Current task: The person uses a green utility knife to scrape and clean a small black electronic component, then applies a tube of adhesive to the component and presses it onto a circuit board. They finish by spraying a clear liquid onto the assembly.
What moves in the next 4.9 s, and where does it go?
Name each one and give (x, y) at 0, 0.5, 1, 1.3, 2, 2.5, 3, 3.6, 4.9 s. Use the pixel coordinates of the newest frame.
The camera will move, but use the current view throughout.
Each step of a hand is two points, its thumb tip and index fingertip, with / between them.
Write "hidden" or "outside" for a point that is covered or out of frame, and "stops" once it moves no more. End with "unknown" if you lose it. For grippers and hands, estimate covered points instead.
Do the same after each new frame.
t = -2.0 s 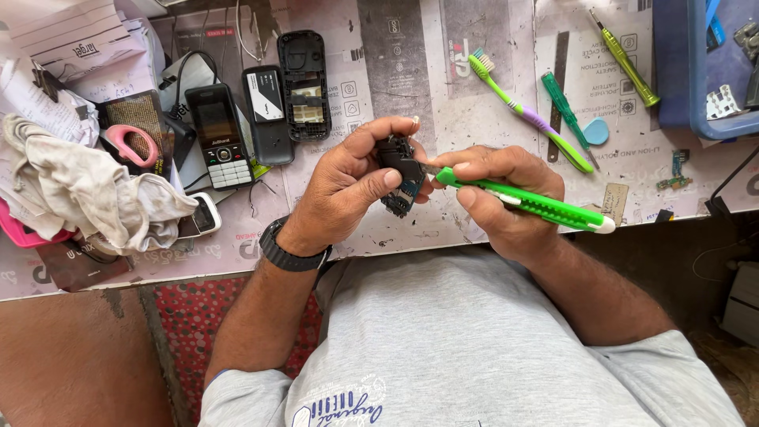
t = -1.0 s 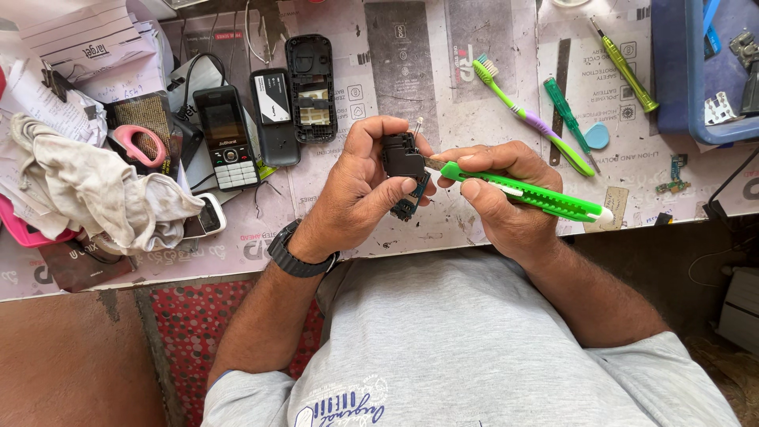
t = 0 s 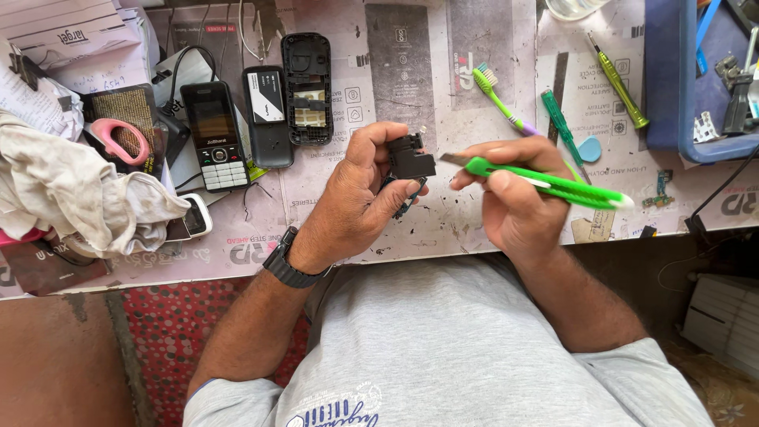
green utility knife: (541, 183) (520, 202) (512, 202) (516, 199) (536, 179) (537, 176) (531, 204) (537, 189) (561, 189)
blue phone circuit board: (398, 196) (383, 183) (382, 185) (381, 187) stops
left hand: (412, 184)/(405, 129) (418, 184)/(406, 134) (419, 185)/(406, 137) (419, 188)/(408, 139) (423, 195)/(411, 144) (422, 196)/(412, 143) (425, 198)/(416, 145) (425, 198)/(416, 145) (423, 198)/(409, 142)
right hand: (499, 176)/(497, 156) (466, 177)/(469, 158) (458, 176)/(460, 158) (462, 174)/(462, 156) (483, 168)/(484, 152) (484, 163)/(488, 147) (469, 174)/(474, 163) (480, 169)/(484, 158) (509, 176)/(510, 166)

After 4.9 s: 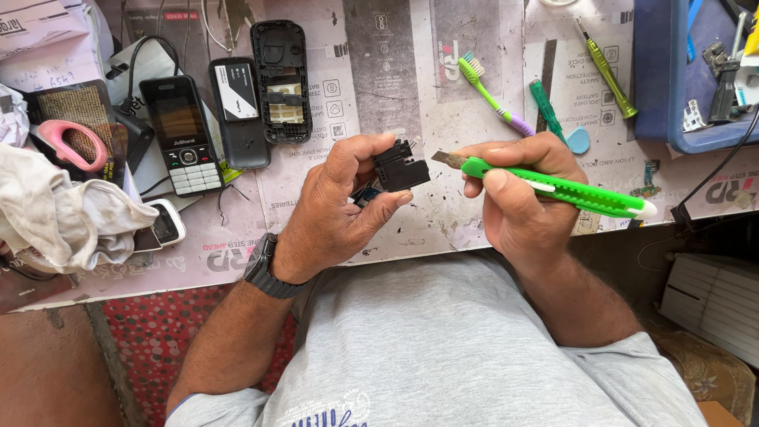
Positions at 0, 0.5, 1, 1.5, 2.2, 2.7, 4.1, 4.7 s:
green utility knife: (550, 187) (542, 187) (536, 167) (475, 183) (464, 159) (465, 157) (450, 159) (471, 161)
small black speaker housing: (401, 167) (402, 169) (402, 180) (393, 170) (384, 158) (383, 159) (369, 144) (368, 147)
blue phone circuit board: (368, 193) (367, 195) (365, 205) (359, 192) (356, 174) hidden (348, 169) (345, 180)
left hand: (408, 199)/(391, 141) (407, 201)/(394, 143) (407, 215)/(396, 150) (397, 199)/(387, 139) (391, 187)/(367, 111) (378, 175)/(363, 118) (380, 171)/(352, 108) (373, 175)/(363, 120)
right hand: (496, 174)/(497, 164) (494, 177)/(493, 170) (514, 167)/(514, 155) (441, 184)/(452, 166) (436, 176)/(446, 153) (438, 173)/(446, 150) (437, 168)/(446, 147) (443, 168)/(454, 151)

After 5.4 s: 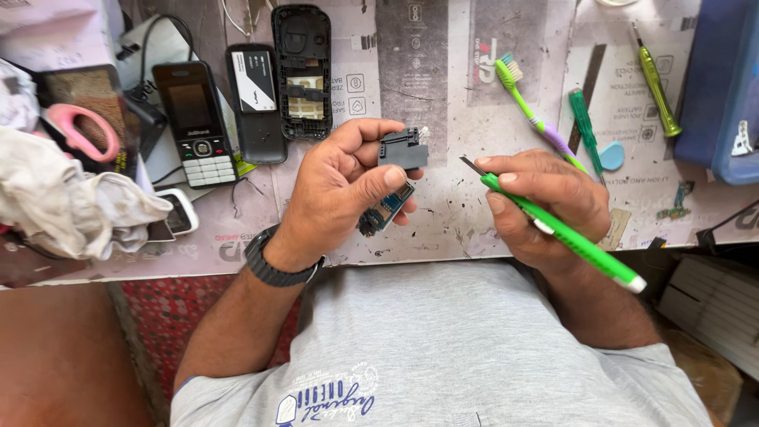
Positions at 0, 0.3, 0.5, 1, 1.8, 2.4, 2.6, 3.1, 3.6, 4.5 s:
green utility knife: (559, 229) (542, 268) (550, 279) (488, 252) (477, 267) stops
small black speaker housing: (403, 149) (406, 155) (405, 155) (396, 161) (393, 157) (398, 153) (402, 158) (420, 150) (430, 148) (439, 149)
blue phone circuit board: (390, 199) (385, 204) (380, 203) (376, 211) (378, 212) (384, 199) (389, 192) (392, 189) (395, 189) (398, 190)
left hand: (396, 170)/(403, 129) (393, 169)/(411, 141) (386, 167)/(408, 144) (378, 178)/(400, 144) (388, 187)/(395, 138) (370, 177)/(393, 127) (379, 190)/(394, 129) (381, 187)/(393, 131) (386, 190)/(395, 134) (391, 188)/(398, 131)
right hand: (491, 189)/(509, 176) (471, 222)/(494, 217) (475, 227)/(496, 220) (468, 212)/(459, 202) (441, 209)/(448, 187) (392, 184)/(404, 150) (396, 180)/(406, 151) (428, 167)/(431, 146) (441, 158)/(441, 141) (451, 165)/(454, 128)

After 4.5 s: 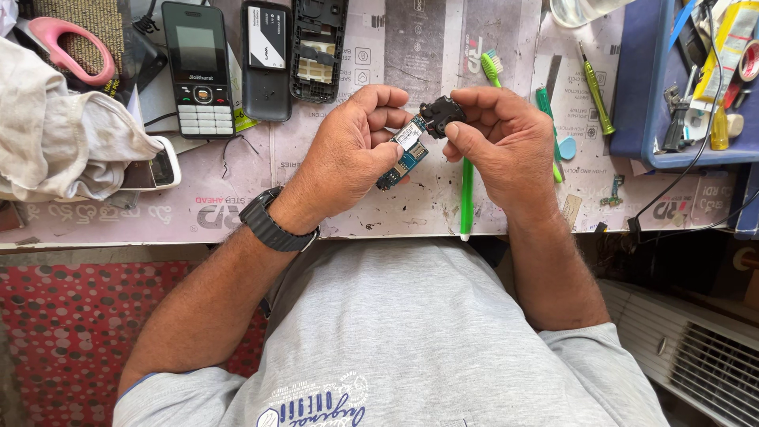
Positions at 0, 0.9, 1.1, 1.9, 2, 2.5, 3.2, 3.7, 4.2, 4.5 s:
small black speaker housing: (442, 115) (441, 115) (438, 117) (432, 121) (432, 119) (426, 114) (429, 120) (427, 123) (425, 115) (422, 119)
left hand: (399, 147)/(407, 98) (409, 143)/(407, 83) (409, 131)/(413, 78) (414, 122)/(428, 106) (416, 120)/(427, 106) (414, 119)/(424, 102) (428, 132)/(429, 110) (427, 131)/(427, 115) (424, 125)/(423, 108) (422, 128)/(422, 114)
right hand: (453, 129)/(456, 97) (443, 131)/(474, 97) (436, 134)/(481, 99) (424, 132)/(467, 97) (423, 128)/(464, 93) (423, 127)/(436, 113) (425, 131)/(438, 116) (422, 130)/(433, 123) (427, 127)/(438, 108) (420, 127)/(428, 115)

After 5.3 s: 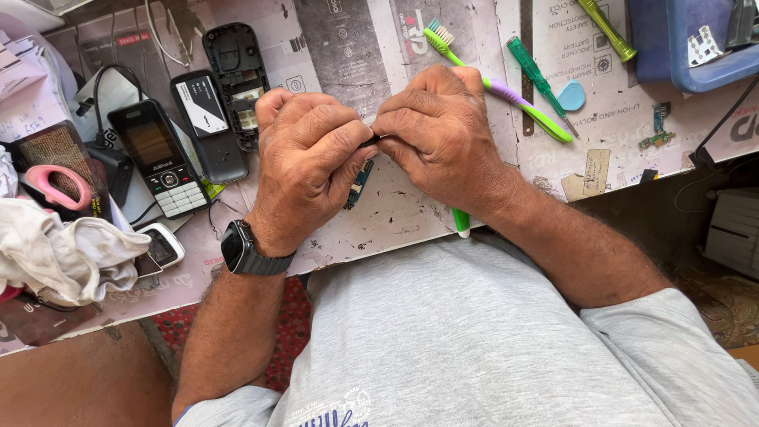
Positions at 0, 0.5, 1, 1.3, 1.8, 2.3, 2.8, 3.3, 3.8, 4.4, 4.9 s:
small black speaker housing: (371, 138) (373, 139) (372, 138) (364, 137) (368, 134) (382, 132) (385, 131) stops
left hand: (380, 150)/(371, 135) (381, 146)/(372, 136) (381, 146)/(369, 133) (376, 145)/(365, 125) (351, 163)/(312, 117) (382, 185)/(340, 120) (386, 190)/(345, 117) (396, 198)/(376, 143) (367, 184)/(376, 152) (353, 176)/(368, 145) (356, 172)/(368, 142)
right hand: (373, 142)/(375, 133) (371, 140)/(374, 133) (370, 142)/(375, 131) (369, 150)/(368, 109) (382, 138)/(372, 120) (401, 129)/(398, 114) (407, 130)/(403, 103) (408, 122)/(411, 93) (409, 131)/(410, 93) (405, 136)/(399, 83) (409, 124)/(403, 89)

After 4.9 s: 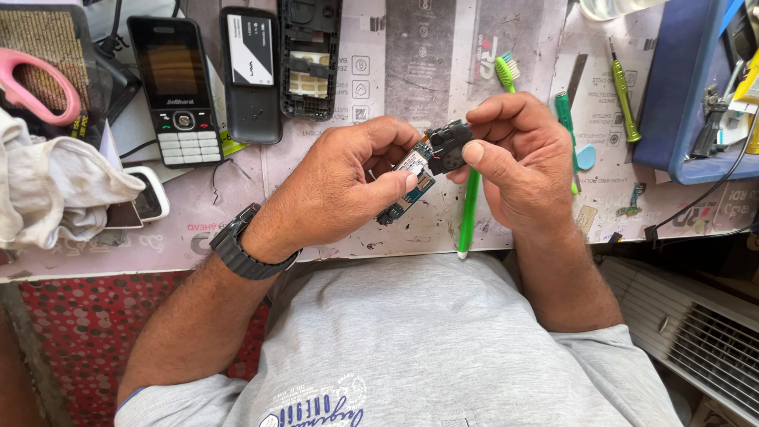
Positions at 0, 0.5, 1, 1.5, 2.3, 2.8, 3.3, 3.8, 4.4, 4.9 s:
small black speaker housing: (449, 146) (450, 144) (447, 144) (444, 146) (438, 131) (437, 124) (434, 126) (431, 132) stops
blue phone circuit board: (408, 184) (410, 182) (411, 181) (411, 184) (412, 175) (415, 167) (413, 171) (411, 182) stops
left hand: (410, 179)/(427, 153) (411, 180)/(427, 149) (412, 179)/(428, 153) (413, 183)/(426, 157) (415, 174)/(425, 145) (418, 167)/(429, 142) (418, 172)/(424, 139) (416, 164)/(426, 143) (409, 171)/(420, 144) (412, 164)/(419, 140)
right hand: (474, 149)/(475, 116) (484, 140)/(479, 116) (477, 135)/(472, 119) (480, 138)/(464, 128) (455, 161)/(452, 105) (442, 161)/(447, 95) (440, 162)/(440, 100) (438, 168)/(439, 104) (438, 180)/(437, 107) (431, 176)/(435, 105)

